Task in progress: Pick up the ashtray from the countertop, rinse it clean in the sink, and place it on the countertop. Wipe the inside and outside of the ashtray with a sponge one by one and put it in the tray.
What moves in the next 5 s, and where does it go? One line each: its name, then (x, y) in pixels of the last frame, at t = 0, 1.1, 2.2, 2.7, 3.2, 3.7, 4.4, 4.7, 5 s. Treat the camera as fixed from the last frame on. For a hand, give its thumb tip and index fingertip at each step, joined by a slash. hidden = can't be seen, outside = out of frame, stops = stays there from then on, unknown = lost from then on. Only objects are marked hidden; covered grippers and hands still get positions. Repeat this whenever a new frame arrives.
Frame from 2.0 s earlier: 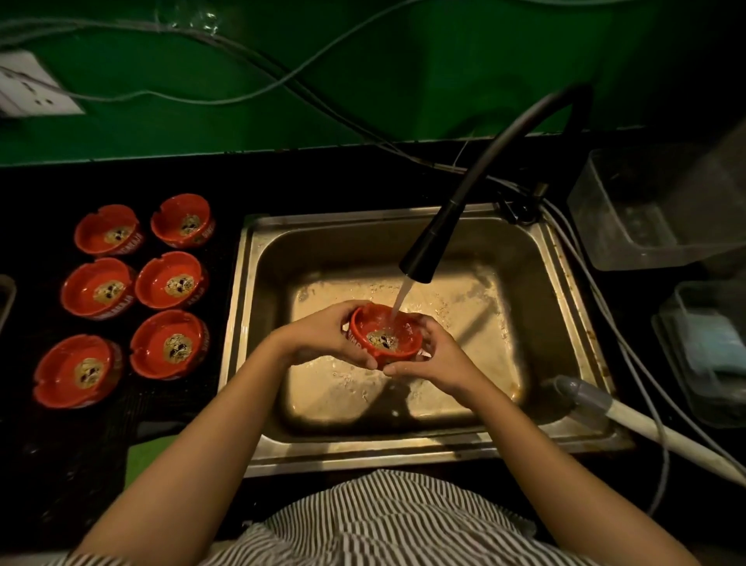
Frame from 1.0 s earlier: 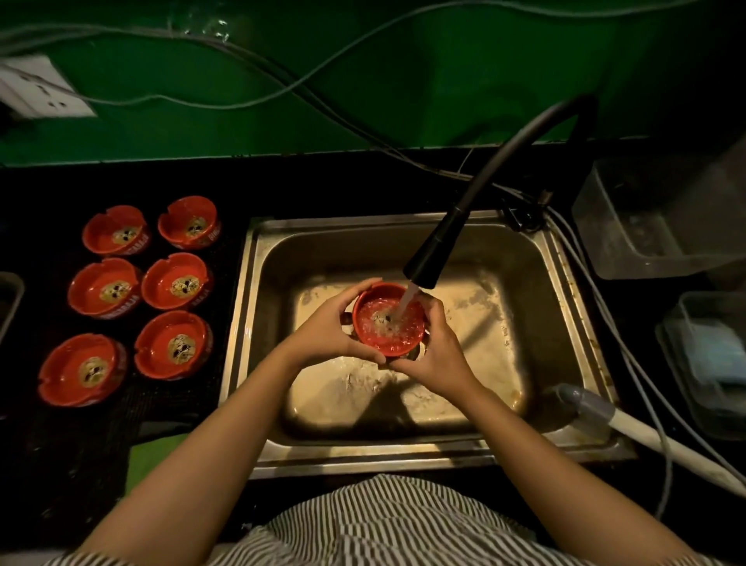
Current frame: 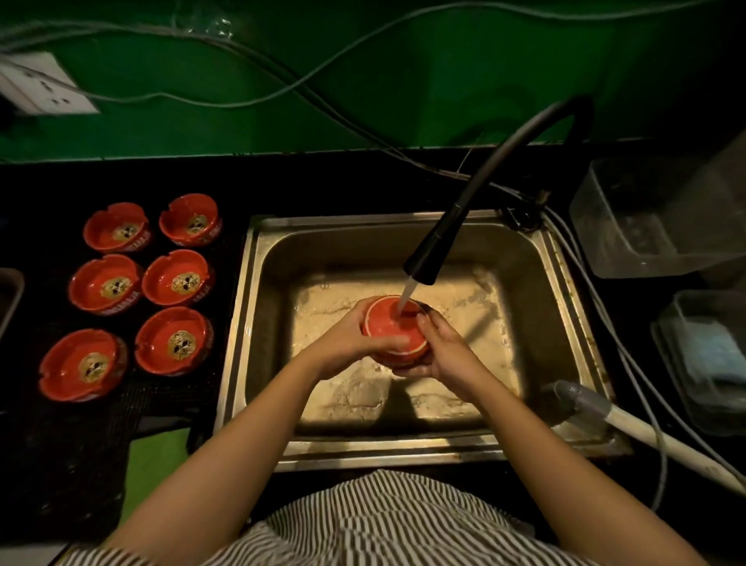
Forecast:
red ashtray: (395, 330) (391, 328) (388, 332) (378, 339) (337, 324) (340, 276) (313, 311) (258, 340) (110, 425)
black faucet handle: (540, 201) (540, 201) (540, 201) (540, 201) (540, 201) (538, 202) (526, 212) (528, 209) hidden
left hand: (408, 343)/(393, 302) (378, 372)/(382, 303) (372, 375)/(386, 301) (366, 380)/(384, 292) (331, 367)/(342, 289) (355, 304)/(319, 247) (336, 316)/(299, 283) (285, 357)/(234, 294) (149, 447)/(76, 379)
right hand: (415, 315)/(408, 307) (390, 375)/(399, 314) (379, 382)/(402, 315) (350, 373)/(402, 314) (362, 393)/(376, 330) (470, 224)/(500, 202) (511, 207)/(519, 200) (461, 304)/(468, 287) (287, 406)/(290, 385)

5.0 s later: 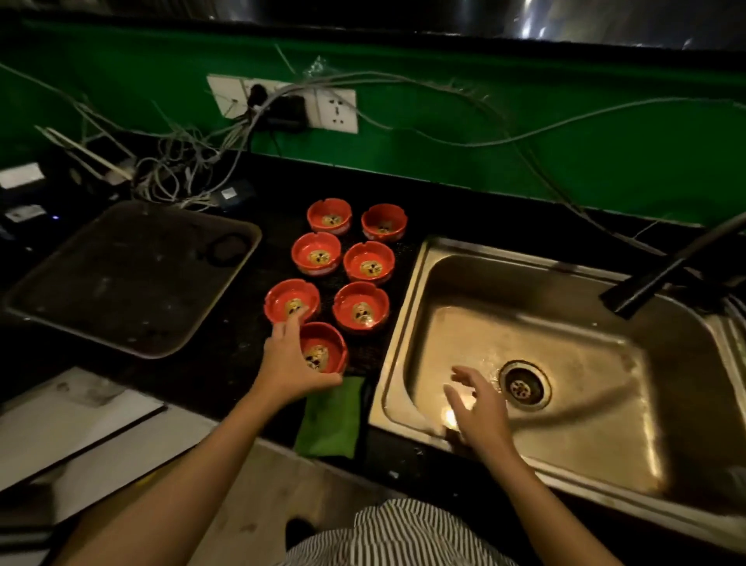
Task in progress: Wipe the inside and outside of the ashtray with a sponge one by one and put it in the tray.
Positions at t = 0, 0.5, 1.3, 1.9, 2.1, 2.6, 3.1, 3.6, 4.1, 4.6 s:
red ashtray: (319, 351) (246, 376) (239, 379) (244, 372) (243, 375) (251, 366) (257, 367) (266, 367) stops
green sponge: (331, 418) (319, 394) (269, 380) (255, 363) (256, 365) (268, 362) (263, 353) (269, 362) (275, 362) (277, 366)
left hand: (342, 379)/(306, 309) (265, 410)/(233, 332) (255, 408)/(221, 360) (253, 400)/(238, 343) (263, 391)/(230, 352) (268, 396)/(238, 339) (261, 400)/(257, 335) (272, 392)/(252, 344) (268, 385)/(251, 342) (272, 381)/(244, 346)
right hand: (445, 391)/(450, 374) (293, 397)/(347, 374) (257, 400)/(245, 380) (247, 376)/(233, 359) (239, 373)/(230, 344) (265, 391)/(245, 367) (260, 373)/(248, 377) (254, 385)/(247, 374) (254, 383)/(250, 368) (266, 384)/(255, 362)

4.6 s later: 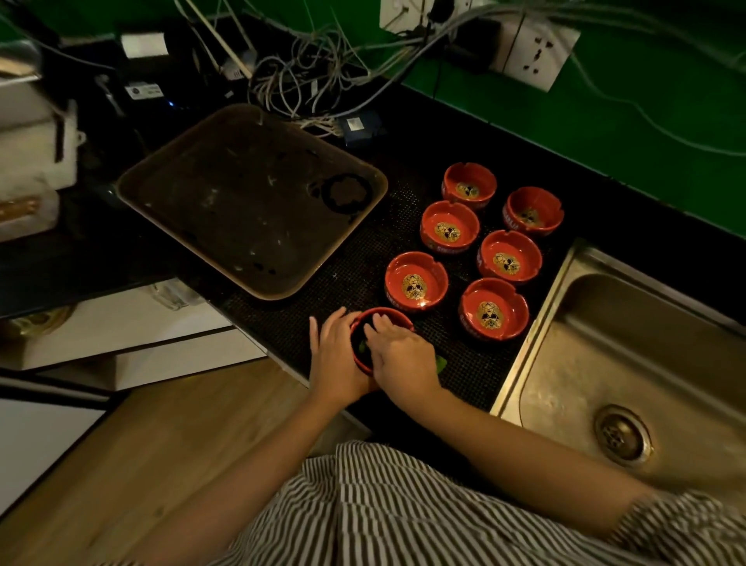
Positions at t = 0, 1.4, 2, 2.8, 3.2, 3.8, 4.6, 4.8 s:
red ashtray: (380, 341) (387, 343) (384, 344) (379, 339) (364, 338) (364, 338) (359, 333) (359, 332)
green sponge: (396, 351) (407, 354) (401, 353) (395, 348) (383, 341) stops
left hand: (390, 367)/(358, 314) (381, 357)/(362, 322) (376, 356)/(355, 316) (383, 362)/(355, 310) (368, 379)/(364, 300) (364, 375)/(370, 297) (369, 362)/(341, 302) (366, 359)/(344, 302)
right hand: (374, 363)/(369, 337) (383, 358)/(376, 342) (375, 365)/(367, 341) (374, 357)/(363, 336) (374, 356)/(354, 343) (372, 356)/(350, 344) (348, 361)/(347, 327) (347, 365)/(339, 333)

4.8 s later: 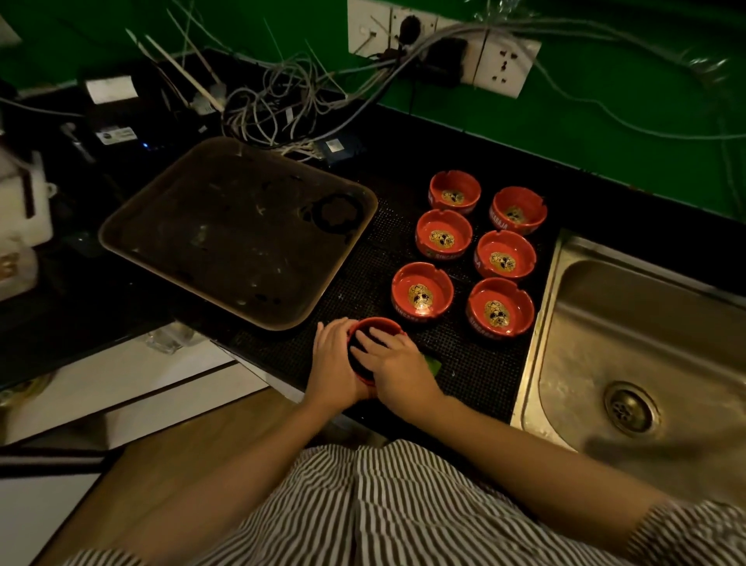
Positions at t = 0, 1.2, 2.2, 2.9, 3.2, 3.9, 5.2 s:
red ashtray: (375, 349) (392, 340) (375, 354) stops
green sponge: (394, 356) (463, 368) (416, 364) (414, 358) (419, 359) (404, 366) (410, 354)
left hand: (387, 375)/(355, 321) (401, 378)/(383, 310) (382, 390)/(363, 318) (375, 384)/(358, 317) (380, 390)/(363, 317) (373, 381)/(357, 316) (381, 389)/(361, 315)
right hand: (368, 384)/(355, 353) (452, 376)/(462, 339) (389, 375)/(381, 353) (356, 361)/(357, 336) (384, 360)/(381, 334) (354, 365)/(355, 342) (379, 354)/(379, 324)

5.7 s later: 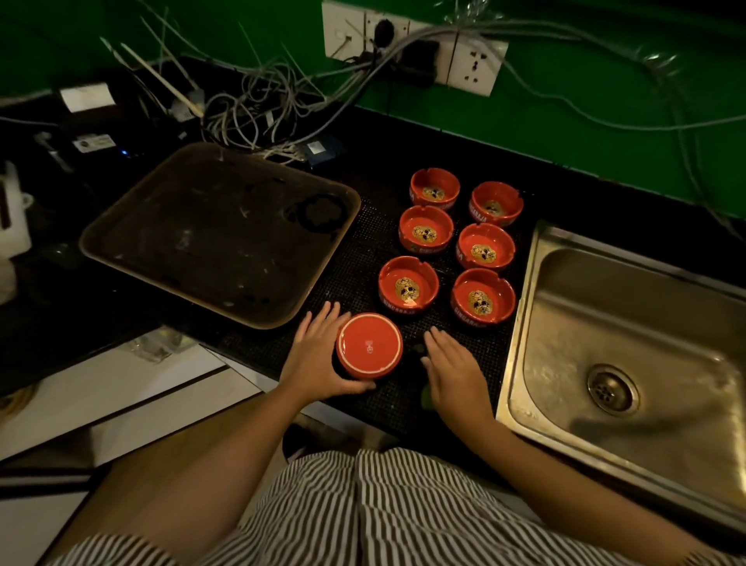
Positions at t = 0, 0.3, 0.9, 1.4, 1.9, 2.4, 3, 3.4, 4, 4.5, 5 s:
red ashtray: (369, 345) (365, 344) (354, 331) (348, 339) (329, 283) (311, 212) (320, 203) stops
red ashtray: (407, 285) (407, 285) (407, 285) (407, 285) (407, 285) (407, 285) (407, 285) (410, 285) (369, 319) stops
green sponge: (432, 373) (431, 365) (427, 363) (426, 366) (433, 353) (436, 343) (430, 359) (432, 358) (385, 321) (368, 319) (361, 317)
left hand: (375, 385)/(345, 306) (385, 377)/(335, 311) (361, 366)/(364, 283) (388, 364)/(325, 310) (353, 312)/(309, 250) (325, 234)/(301, 182) (360, 242)/(331, 187) (424, 315)/(402, 244) (375, 358)/(365, 264) (379, 347)/(360, 293) (376, 353)/(356, 279)
right hand: (425, 360)/(427, 337) (421, 368)/(424, 353) (418, 373)/(422, 357) (419, 375)/(420, 361) (425, 342)/(426, 326) (427, 338)/(441, 326) (412, 363)/(435, 331) (427, 361)/(441, 335) (385, 327)/(384, 304) (371, 322)/(377, 323) (365, 318)/(370, 305)

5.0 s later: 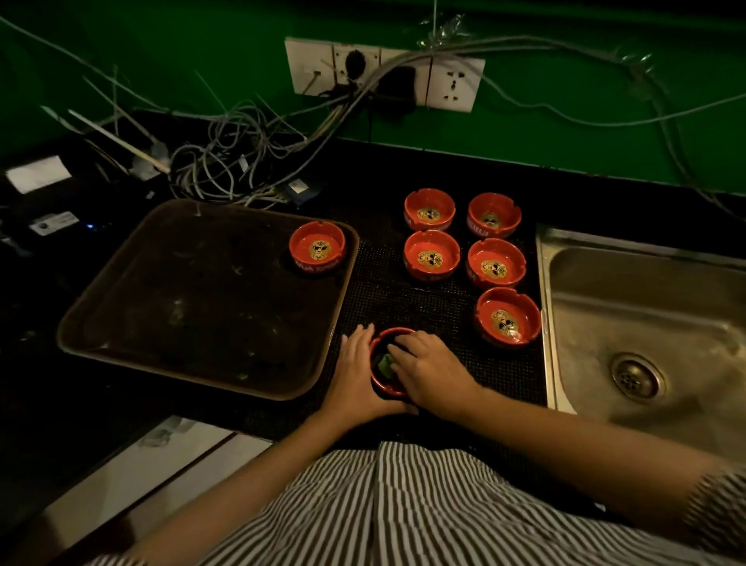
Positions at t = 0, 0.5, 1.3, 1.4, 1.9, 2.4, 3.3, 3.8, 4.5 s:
red ashtray: (397, 362) (397, 352) (404, 344) (404, 343) (409, 344) (412, 345) (409, 342) (411, 343) (416, 342)
green sponge: (389, 364) (392, 357) (396, 348) (395, 346) (401, 351) (404, 352) (400, 342) stops
left hand: (415, 403)/(374, 323) (399, 388)/(400, 311) (412, 381)/(392, 308) (419, 379)/(383, 317) (416, 381)/(408, 304) (415, 380)/(414, 309) (423, 373)/(388, 316) (418, 379)/(411, 307) (425, 375)/(404, 307)
right hand: (395, 366)/(394, 349) (398, 358)/(386, 347) (404, 352)/(396, 335) (402, 358)/(399, 338) (408, 353)/(398, 339) (410, 355)/(397, 344) (404, 345)/(402, 329) (408, 354)/(398, 340) (409, 355)/(403, 333)

